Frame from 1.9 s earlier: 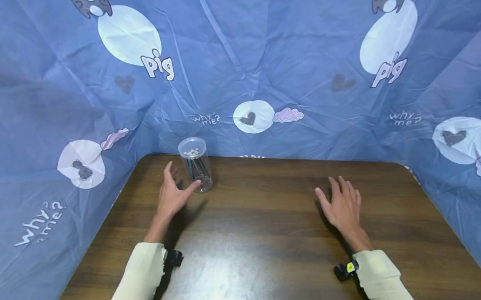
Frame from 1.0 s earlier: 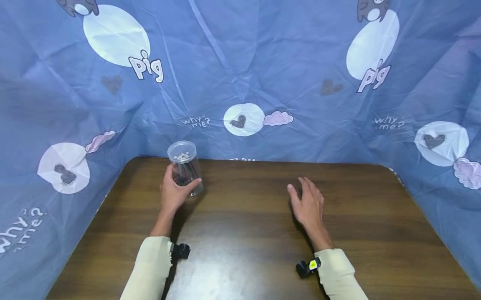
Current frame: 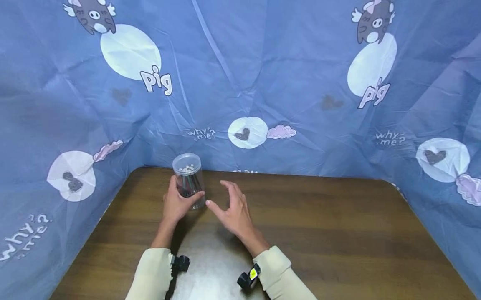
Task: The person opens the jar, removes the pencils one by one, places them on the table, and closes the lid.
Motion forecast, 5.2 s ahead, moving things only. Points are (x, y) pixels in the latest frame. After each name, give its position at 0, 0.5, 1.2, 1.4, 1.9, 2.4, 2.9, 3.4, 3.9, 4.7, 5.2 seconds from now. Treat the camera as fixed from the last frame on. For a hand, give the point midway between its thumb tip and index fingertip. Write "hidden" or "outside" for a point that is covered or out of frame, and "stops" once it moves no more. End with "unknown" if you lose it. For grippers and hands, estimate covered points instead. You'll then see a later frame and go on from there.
right hand: (214, 188) (199, 176) (188, 164) stops

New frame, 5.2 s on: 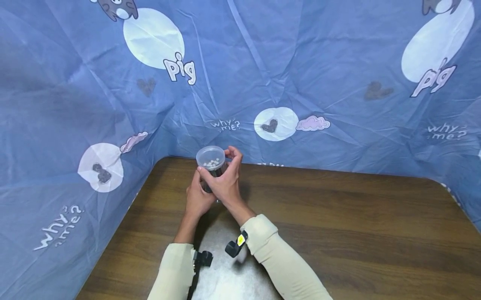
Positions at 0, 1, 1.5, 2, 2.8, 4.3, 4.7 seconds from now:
round translucent lid: (210, 157) (210, 155) (212, 153) (220, 151) (243, 156) (241, 181) (238, 183)
right hand: (214, 157) (216, 156) (217, 155) (224, 155) (244, 160) (239, 183) (236, 184)

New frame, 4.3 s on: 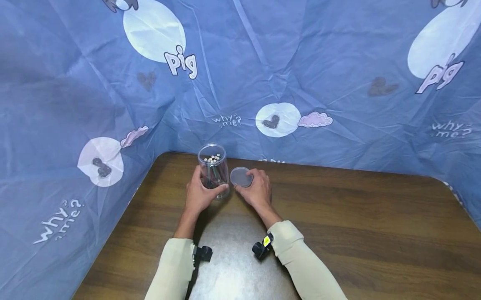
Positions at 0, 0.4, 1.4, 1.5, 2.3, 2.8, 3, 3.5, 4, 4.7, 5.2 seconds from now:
right hand: (239, 179) (237, 180) (242, 178) (242, 178) (242, 177) (243, 176) (244, 174) (239, 164) (227, 153) (218, 155) (219, 158)

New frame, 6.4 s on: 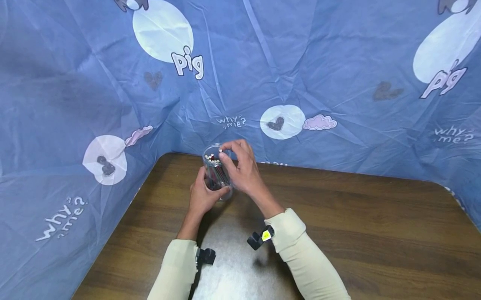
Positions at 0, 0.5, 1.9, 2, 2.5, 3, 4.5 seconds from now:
teal green pencil: (221, 167) (220, 163) (220, 159) (220, 159) (219, 157) (226, 149) (254, 176)
right hand: (219, 152) (219, 145) (218, 143) (217, 144) (221, 142) (234, 135) (264, 152)

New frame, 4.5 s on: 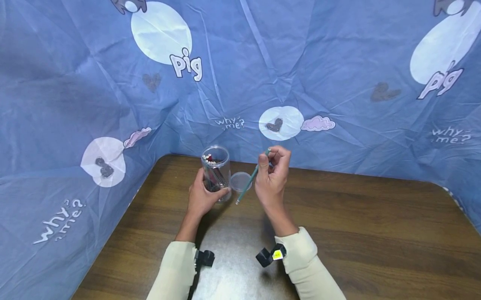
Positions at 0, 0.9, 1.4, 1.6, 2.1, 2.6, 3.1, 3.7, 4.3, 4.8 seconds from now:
teal green pencil: hidden (261, 193) (260, 205) (258, 208) (256, 213) (261, 212) (257, 213) (256, 213) (255, 221) (255, 221)
right hand: (262, 153) (257, 164) (254, 176) (254, 179) (252, 187) (255, 189) (255, 190) (254, 190) (257, 184) (251, 176)

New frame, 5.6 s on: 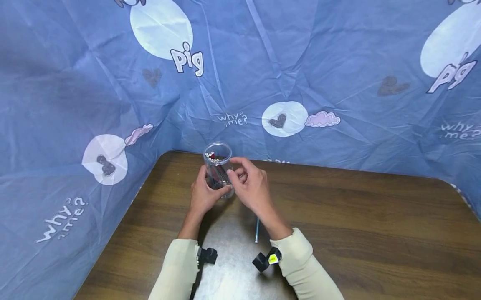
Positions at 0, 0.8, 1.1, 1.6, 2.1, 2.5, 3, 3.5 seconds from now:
right hand: (228, 165) (218, 162) (217, 162) (218, 161) (215, 158) (216, 154) (220, 149) (224, 147)

